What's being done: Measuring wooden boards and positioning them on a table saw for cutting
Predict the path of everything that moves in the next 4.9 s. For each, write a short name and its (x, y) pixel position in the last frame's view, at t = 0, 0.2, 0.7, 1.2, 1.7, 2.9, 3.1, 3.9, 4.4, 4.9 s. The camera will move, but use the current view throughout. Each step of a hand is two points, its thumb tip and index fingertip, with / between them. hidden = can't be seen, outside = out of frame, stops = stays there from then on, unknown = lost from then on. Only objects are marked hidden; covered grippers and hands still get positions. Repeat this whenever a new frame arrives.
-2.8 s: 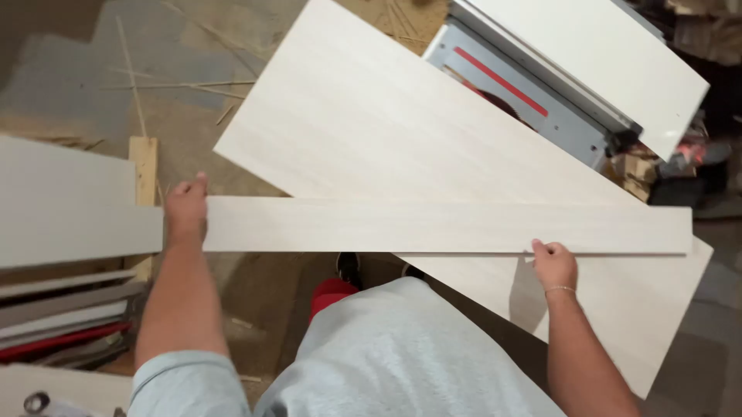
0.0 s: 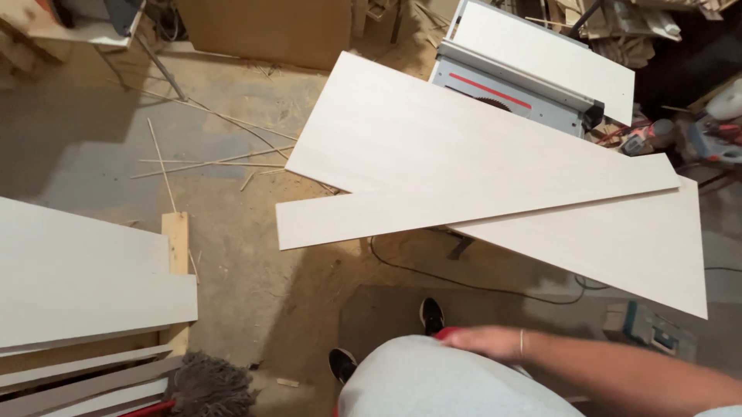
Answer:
yellow and black tape measure: hidden (232, 366) (512, 283) (503, 217) (513, 211) (523, 277) (519, 279) (517, 290) (513, 304) (515, 304)
left hand: (215, 387)/(199, 392) (264, 356)/(246, 361) (516, 268)/(507, 289) (496, 221)/(486, 213) (496, 204)/(494, 214) (481, 180)/(473, 181) (480, 183)/(474, 183) (479, 184)/(474, 183) (492, 208)/(480, 180) (484, 223)/(490, 203)
right hand: (453, 339)/(448, 344) (473, 329)/(462, 325) (512, 294)/(478, 265) (514, 221)/(501, 202) (508, 221)/(513, 201) (509, 271)/(509, 283) (505, 274)/(505, 285) (502, 291)/(503, 304) stops

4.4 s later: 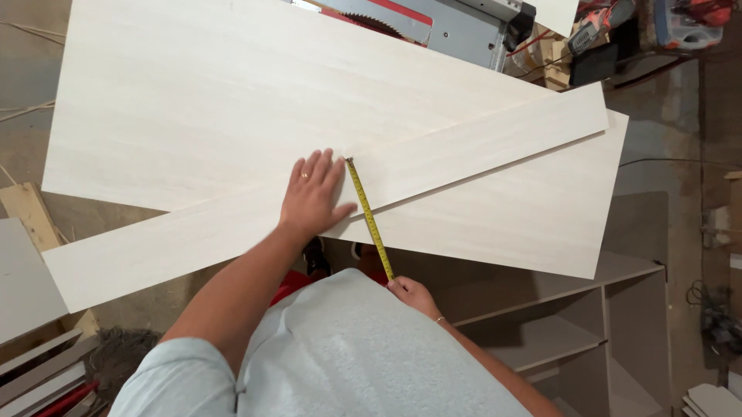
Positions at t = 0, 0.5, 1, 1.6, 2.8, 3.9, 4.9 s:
long narrow pale wood strip: (348, 193) (343, 189) (344, 187) (343, 185) (361, 177) stops
yellow and black tape measure: (398, 292) (397, 297) (395, 296) (493, 250) (607, 217) (609, 209) (591, 187)
left hand: (358, 204)/(345, 161) (354, 218)/(360, 191) (353, 217)/(358, 192) (354, 219)/(342, 167) (365, 213)/(347, 162) stops
right hand: (389, 283)/(389, 292) (388, 286)/(388, 295) (388, 287)/(388, 296) (495, 228)/(488, 231) (617, 194)/(606, 208) (615, 186)/(609, 198) (601, 163)/(604, 174)

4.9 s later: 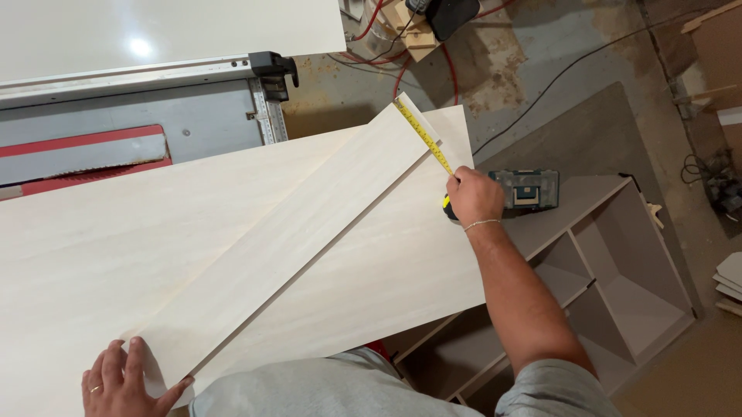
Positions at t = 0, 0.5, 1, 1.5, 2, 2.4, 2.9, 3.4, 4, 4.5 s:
long narrow pale wood strip: (168, 338) (167, 338) (169, 341) (204, 319) (126, 405) (123, 383) (134, 372) (140, 361) stops
yellow and black tape measure: (451, 207) (451, 206) (450, 205) (298, 287) outside outside outside outside outside outside
left hand: (191, 378)/(134, 340) (189, 376)/(132, 340) (188, 382)/(130, 340) (213, 372)/(159, 331) outside/(158, 410) outside outside outside outside outside
right hand: (451, 176)/(460, 187) (453, 177)/(459, 187) (452, 176)/(462, 189) (289, 264)/(305, 270) outside outside/(103, 384) (166, 399)/(115, 363) (174, 389)/(122, 352) stops

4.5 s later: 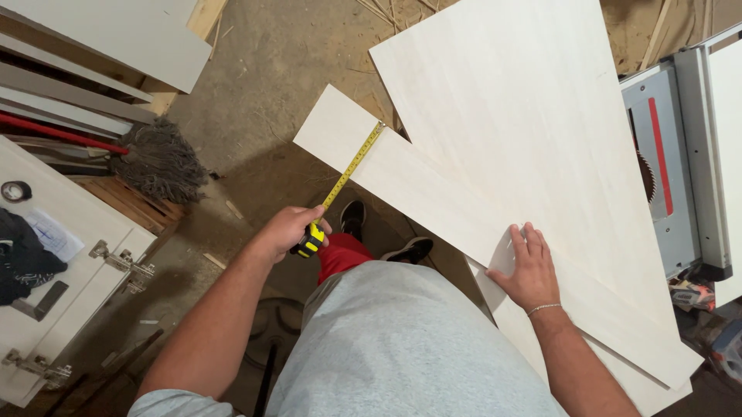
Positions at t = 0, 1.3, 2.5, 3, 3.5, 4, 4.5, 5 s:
long narrow pale wood strip: (493, 232) (495, 235) (499, 240) (481, 235) (482, 244) (510, 252) (540, 262) (541, 272)
yellow and black tape measure: (310, 240) (400, 330) (90, 281) hidden hidden hidden hidden hidden
left hand: (322, 208)/(330, 230) (391, 255)/(387, 248) (142, 247)/(116, 247) unknown
right hand: (488, 273)/(514, 228) (487, 270)/(511, 226) (472, 264)/(503, 244) (454, 277)/(488, 257) (474, 294)/(497, 271) (568, 327)/(600, 291) (631, 346)/(644, 344) (638, 357)/(610, 348)

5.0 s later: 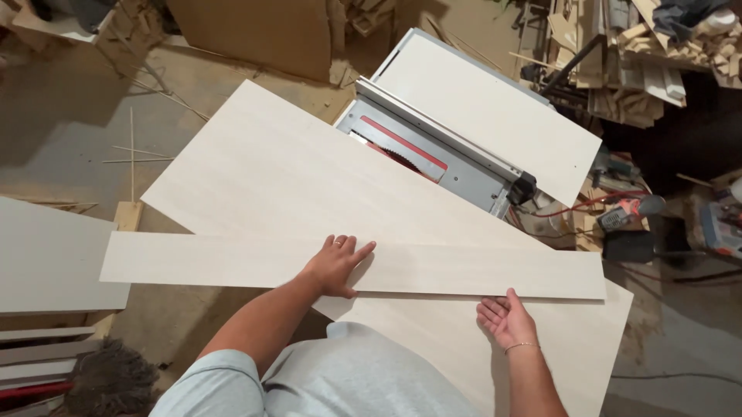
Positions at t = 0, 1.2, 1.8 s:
long narrow pale wood strip: (354, 266) (297, 277) (153, 240)
left hand: (355, 296)/(374, 243) (294, 323)/(252, 277) (108, 286)/(111, 277)
right hand: (510, 289)/(493, 298) (352, 254)/(353, 220) (180, 325)/(188, 304)

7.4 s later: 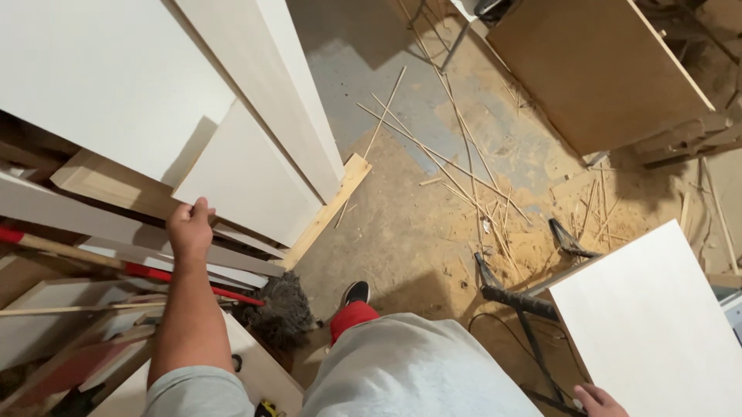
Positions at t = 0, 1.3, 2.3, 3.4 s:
wide pale wood panel: (672, 359) (672, 359) (672, 359) outside
short light grey board: (253, 180) hidden hidden (595, 415)
left hand: (198, 199)/(207, 214) (492, 337)/(480, 338) outside outside/(594, 415)
right hand: (575, 388)/(580, 387) outside outside outside

